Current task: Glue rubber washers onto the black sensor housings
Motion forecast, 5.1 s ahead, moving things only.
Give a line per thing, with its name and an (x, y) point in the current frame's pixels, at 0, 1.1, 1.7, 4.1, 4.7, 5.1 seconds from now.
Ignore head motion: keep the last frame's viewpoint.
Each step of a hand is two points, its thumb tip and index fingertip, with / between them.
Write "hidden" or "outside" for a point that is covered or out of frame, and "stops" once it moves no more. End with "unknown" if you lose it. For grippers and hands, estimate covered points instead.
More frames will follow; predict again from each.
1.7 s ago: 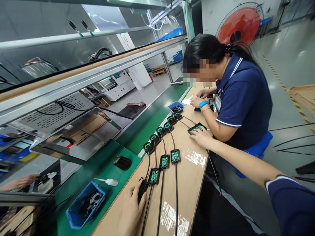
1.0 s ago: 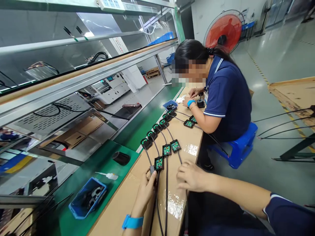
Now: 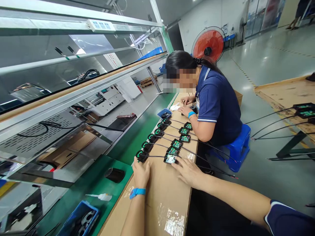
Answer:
left hand: (147, 160)/(141, 157) outside/(114, 231) unknown
right hand: (178, 179)/(172, 166) outside unknown

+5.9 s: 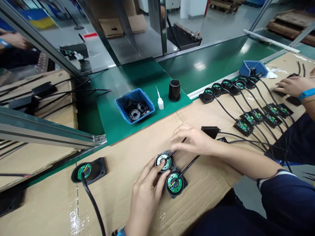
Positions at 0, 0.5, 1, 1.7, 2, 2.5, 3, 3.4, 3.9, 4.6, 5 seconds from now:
black sensor housing with cable and open circuit box: (175, 183) (175, 184) (172, 192) stops
small white glue bottle: (160, 103) (163, 99) (194, 139) (210, 153) (210, 151) (211, 165) (209, 175) (209, 175) (210, 174) (209, 177) (208, 178)
left hand: (166, 170)/(166, 162) (181, 191)/(163, 177) (177, 190)/(167, 180) (175, 192)/(179, 190) (177, 193)/(181, 194) (177, 192)/(172, 209) (175, 194)/(172, 213) (174, 193)/(175, 206) (177, 193)/(171, 194) (178, 195)/(171, 217) (177, 195)/(170, 215)
right hand: (169, 146)/(169, 141) (159, 106)/(165, 104) (196, 132)/(191, 135) (211, 148)/(204, 151) (211, 143)/(203, 149) (202, 171)/(206, 170) (197, 192)/(202, 179) (199, 193)/(203, 179) (195, 189)/(205, 178) (199, 194)/(201, 179) (199, 195)/(201, 180)

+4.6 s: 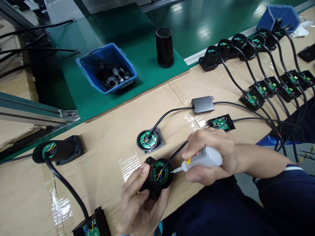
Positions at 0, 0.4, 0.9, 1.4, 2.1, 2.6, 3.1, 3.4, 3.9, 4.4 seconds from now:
black sensor housing with cable and open circuit box: (159, 175) (159, 175) (159, 175) (161, 178) (162, 178) (165, 174) (169, 168) stops
small white glue bottle: (203, 159) (201, 160) (200, 157) (201, 153) (198, 157) (205, 122) (199, 112) (198, 109) (200, 102) (201, 93)
left hand: (166, 176)/(153, 202) (165, 176)/(152, 200) (165, 177)/(151, 197) (166, 180)/(152, 197) (168, 181)/(153, 196) (170, 178)/(149, 179) (175, 177)/(156, 166) (144, 209)/(124, 180) (94, 211)/(98, 194) (93, 206)/(94, 196)
right hand: (184, 184)/(191, 163) (183, 186)/(190, 164) (182, 179)/(187, 160) (186, 175)/(187, 156) (176, 179)/(185, 159) (199, 111)/(196, 125) (199, 90)/(195, 114) (205, 83)/(195, 108) (203, 78)/(198, 101) (207, 70)/(201, 93)

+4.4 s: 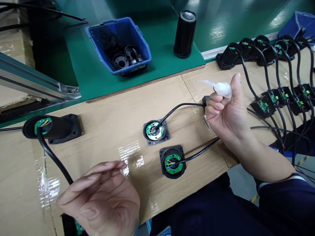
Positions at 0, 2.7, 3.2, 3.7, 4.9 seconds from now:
small white glue bottle: (222, 89) (230, 82) (232, 79) (233, 78) (224, 70)
right hand: (237, 64)/(221, 89) (246, 64)/(230, 85) (244, 59)/(231, 80) (248, 63)/(230, 78) (242, 39)/(222, 67)

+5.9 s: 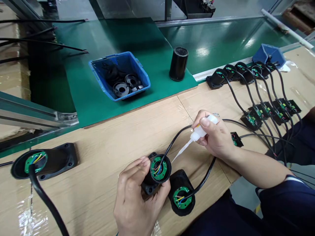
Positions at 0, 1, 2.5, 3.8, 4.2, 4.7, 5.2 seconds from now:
black sensor housing with cable and gray box: (157, 170) (161, 172) (160, 173) (162, 161) stops
small white glue bottle: (203, 128) (205, 152) (204, 155) (163, 79) stops
dark slotted rubber washer: hidden hidden hidden hidden (124, 81) (131, 180) (132, 179)
left hand: (161, 170)/(151, 163) (160, 173)/(158, 163) (166, 174)/(154, 164) (126, 106)/(123, 95) (136, 80)/(131, 79) (131, 176)/(138, 166) (165, 224)/(148, 194)
right hand: (201, 120)/(197, 129) (193, 160)/(198, 153) (193, 164)/(193, 151) (156, 78)/(156, 73) (168, 86)/(165, 84) (119, 80)/(120, 71) (156, 202)/(155, 207)

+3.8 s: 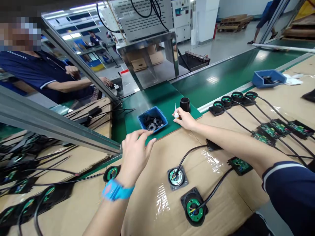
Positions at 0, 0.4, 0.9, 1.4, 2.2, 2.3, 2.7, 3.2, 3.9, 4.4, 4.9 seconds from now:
dark slotted rubber washer: hidden (152, 124) (157, 190) stops
dark slotted rubber washer: hidden hidden hidden (170, 203) (186, 221) (189, 219) (191, 210) (193, 202) stops
left hand: (154, 139)/(152, 133) (158, 123)/(155, 123) (157, 185)/(161, 180) (176, 213)/(165, 189) (188, 225)/(181, 203) (191, 225)/(184, 203) (195, 217)/(187, 196) (199, 213)/(193, 191) (197, 214)/(195, 194) (194, 215)/(193, 196) (198, 216)/(195, 196)
right hand: (170, 118)/(170, 114) (176, 122)/(175, 121) (150, 124)/(150, 118) (169, 191)/(169, 195) (208, 203)/(217, 203) (208, 202)/(217, 203) (204, 197)/(212, 198) (205, 198)/(214, 199) (204, 226)/(201, 206) (204, 219)/(203, 207) (205, 219)/(202, 206)

